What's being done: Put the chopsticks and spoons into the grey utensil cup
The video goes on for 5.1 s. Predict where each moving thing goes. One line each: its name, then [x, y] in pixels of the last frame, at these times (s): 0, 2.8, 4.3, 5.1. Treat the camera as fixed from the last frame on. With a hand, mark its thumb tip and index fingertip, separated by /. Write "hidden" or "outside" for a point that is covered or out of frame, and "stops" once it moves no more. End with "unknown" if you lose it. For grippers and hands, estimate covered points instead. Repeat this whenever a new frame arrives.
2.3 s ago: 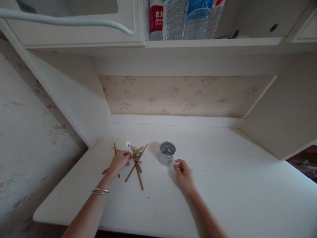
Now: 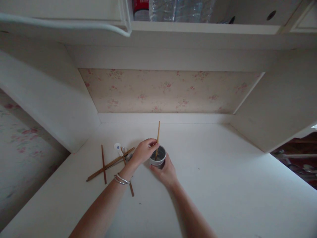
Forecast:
brown wooden chopstick: [104, 164] [143, 141] [160, 141] [160, 141]
left hand: [159, 144]/[159, 144] [161, 167]/[159, 150] [164, 168]/[158, 149] [156, 168]/[155, 151]
right hand: [152, 166]/[160, 150] [143, 150]/[142, 148] [160, 147]/[159, 145] [151, 162]/[160, 147]

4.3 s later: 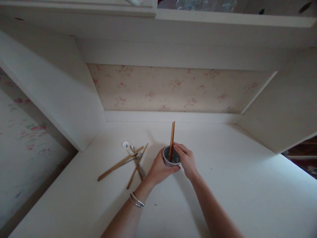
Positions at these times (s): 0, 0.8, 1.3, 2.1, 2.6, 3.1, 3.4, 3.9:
light wooden chopstick: [119, 163] [119, 163] [134, 153] [136, 157] [145, 153] [167, 130] [169, 137] [170, 137]
left hand: [180, 168]/[172, 148] [172, 167]/[169, 150] [128, 156]/[128, 159] [138, 158]/[136, 162] [152, 148]/[149, 149] [172, 128]/[168, 128] [171, 140]/[171, 140] [171, 145]/[169, 141]
right hand: [174, 145]/[172, 144] [166, 161]/[173, 146] stops

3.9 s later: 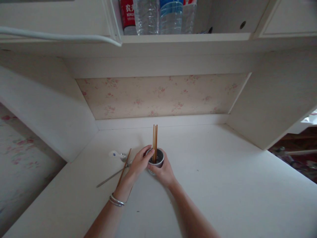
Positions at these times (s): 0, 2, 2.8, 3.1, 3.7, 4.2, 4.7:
reddish-brown wooden chopstick: hidden [130, 150] [163, 137] [161, 143] [161, 145] stops
tan wooden chopstick: [124, 169] [124, 169] [124, 169] [124, 169] [124, 169] [124, 169] [92, 187]
left hand: [153, 150]/[153, 146] [163, 173]/[161, 164] unknown
right hand: [148, 165]/[155, 149] [128, 151]/[129, 142] [162, 139]/[161, 141] [161, 146]/[159, 149] [160, 156]/[162, 146] [153, 168]/[159, 153] [153, 169]/[160, 153]

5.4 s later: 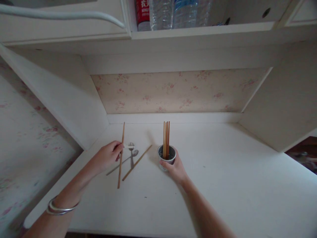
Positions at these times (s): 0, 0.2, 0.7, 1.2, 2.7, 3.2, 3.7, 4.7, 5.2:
tan wooden chopstick: [121, 155] [141, 135] [158, 134] [164, 139] [170, 140] [170, 140] hidden hidden hidden
light wooden chopstick: [138, 162] [138, 162] hidden hidden [134, 165] [138, 150] [144, 130] [169, 140] [169, 141]
left hand: [123, 145]/[122, 152] [142, 129]/[141, 135] [160, 134]/[161, 135] [164, 144]/[165, 144] unknown
right hand: [160, 162]/[167, 147] [160, 162]/[167, 147] [161, 162]/[166, 147] [161, 162]/[167, 146] [134, 160]/[135, 158] unknown

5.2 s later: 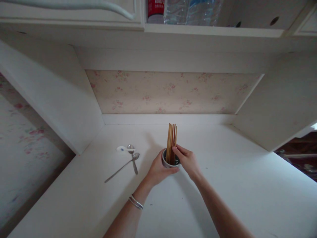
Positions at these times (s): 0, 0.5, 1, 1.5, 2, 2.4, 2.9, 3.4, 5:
short metal spoon: [133, 159] [133, 159] [133, 159] [134, 159] [133, 157] [144, 152] [161, 139] [162, 135] [164, 150]
left hand: [180, 170]/[172, 149] [180, 170]/[176, 153] [134, 160]/[134, 160] [136, 156]/[132, 162] [135, 155]/[133, 160] [146, 149]/[146, 154] [166, 141]/[163, 141] [168, 138]/[167, 134] [180, 170]/[172, 151]
right hand: [174, 148]/[172, 144] [167, 166]/[173, 149] [168, 165]/[173, 149] [167, 166]/[174, 150] [168, 166]/[173, 150] [168, 166]/[173, 150] [168, 167]/[173, 150] [167, 167]/[172, 150] [168, 170]/[172, 149]

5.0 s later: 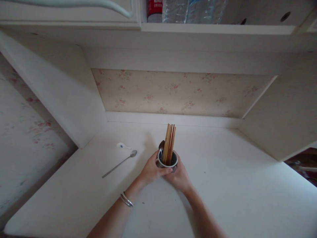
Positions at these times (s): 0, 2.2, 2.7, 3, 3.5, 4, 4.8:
long-handled metal spoon: [120, 163] [158, 140] [173, 148] [173, 149] [175, 151] stops
left hand: [173, 170]/[168, 151] [170, 170]/[166, 152] [171, 169]/[166, 152] [170, 169]/[167, 152] [169, 172]/[167, 156] [133, 147]/[132, 154] [129, 146]/[125, 148]
right hand: [162, 169]/[169, 149] [163, 131]/[162, 136] [173, 146]/[172, 149] [170, 150]/[173, 147] [161, 164]/[168, 150] stops

